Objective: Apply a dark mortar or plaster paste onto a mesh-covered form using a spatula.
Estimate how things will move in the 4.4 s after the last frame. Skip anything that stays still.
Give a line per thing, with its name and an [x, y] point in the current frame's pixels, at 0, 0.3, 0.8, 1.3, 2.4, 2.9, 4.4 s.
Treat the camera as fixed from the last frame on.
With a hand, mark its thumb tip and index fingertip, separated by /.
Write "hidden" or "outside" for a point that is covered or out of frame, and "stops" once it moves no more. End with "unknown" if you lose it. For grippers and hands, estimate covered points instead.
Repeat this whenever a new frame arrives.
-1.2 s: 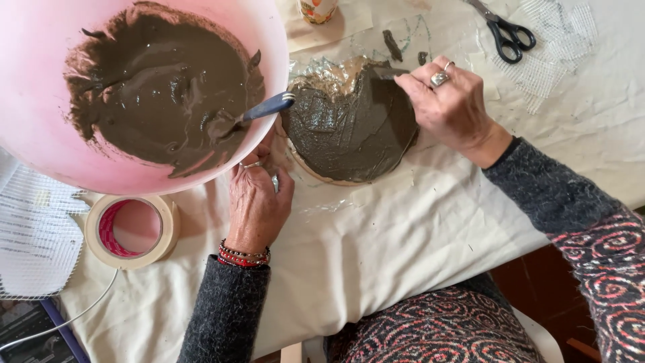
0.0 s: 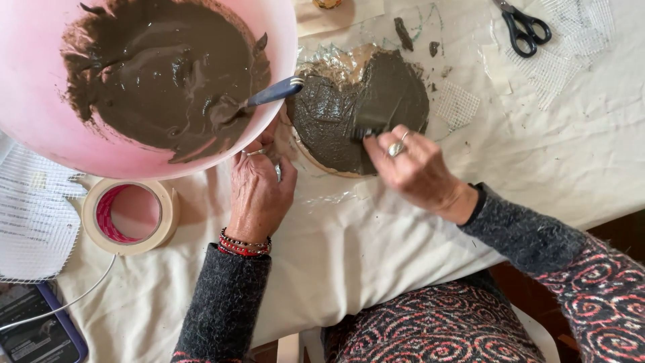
small flat spatula: [371, 121] [348, 173] [353, 110] [335, 99] [303, 110] [313, 125] [344, 178]
left hand: [286, 160]/[263, 134] [285, 160]/[264, 136] [285, 163]/[270, 142] [283, 163]/[269, 139] [281, 163]/[269, 140] [280, 162]/[268, 152] [278, 164]/[264, 140]
right hand: [376, 145]/[372, 136] [364, 190]/[355, 179] [362, 133]/[356, 123] [350, 107]/[347, 102] [324, 130]/[311, 117] [338, 135]/[327, 128] [367, 198]/[355, 190]

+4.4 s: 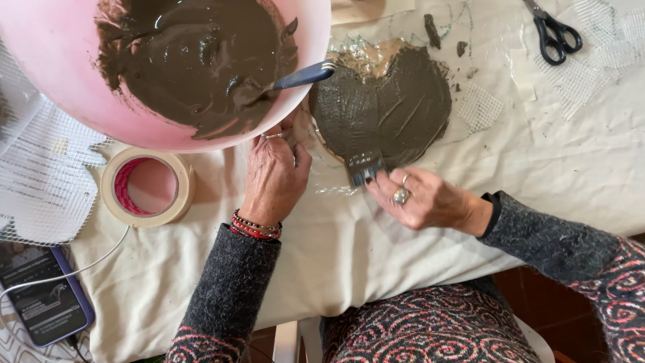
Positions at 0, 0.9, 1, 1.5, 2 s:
small flat spatula: [365, 168] [378, 177] [376, 125] [355, 177] [323, 88]
left hand: [300, 149]/[288, 123] [301, 149]/[288, 125] [300, 147]/[291, 137] [299, 150]/[291, 126] [297, 150]/[290, 146]
right hand: [386, 191]/[375, 182] [401, 189]/[392, 182] [388, 141]/[390, 132] [380, 197]/[365, 187] [342, 99]/[329, 85]

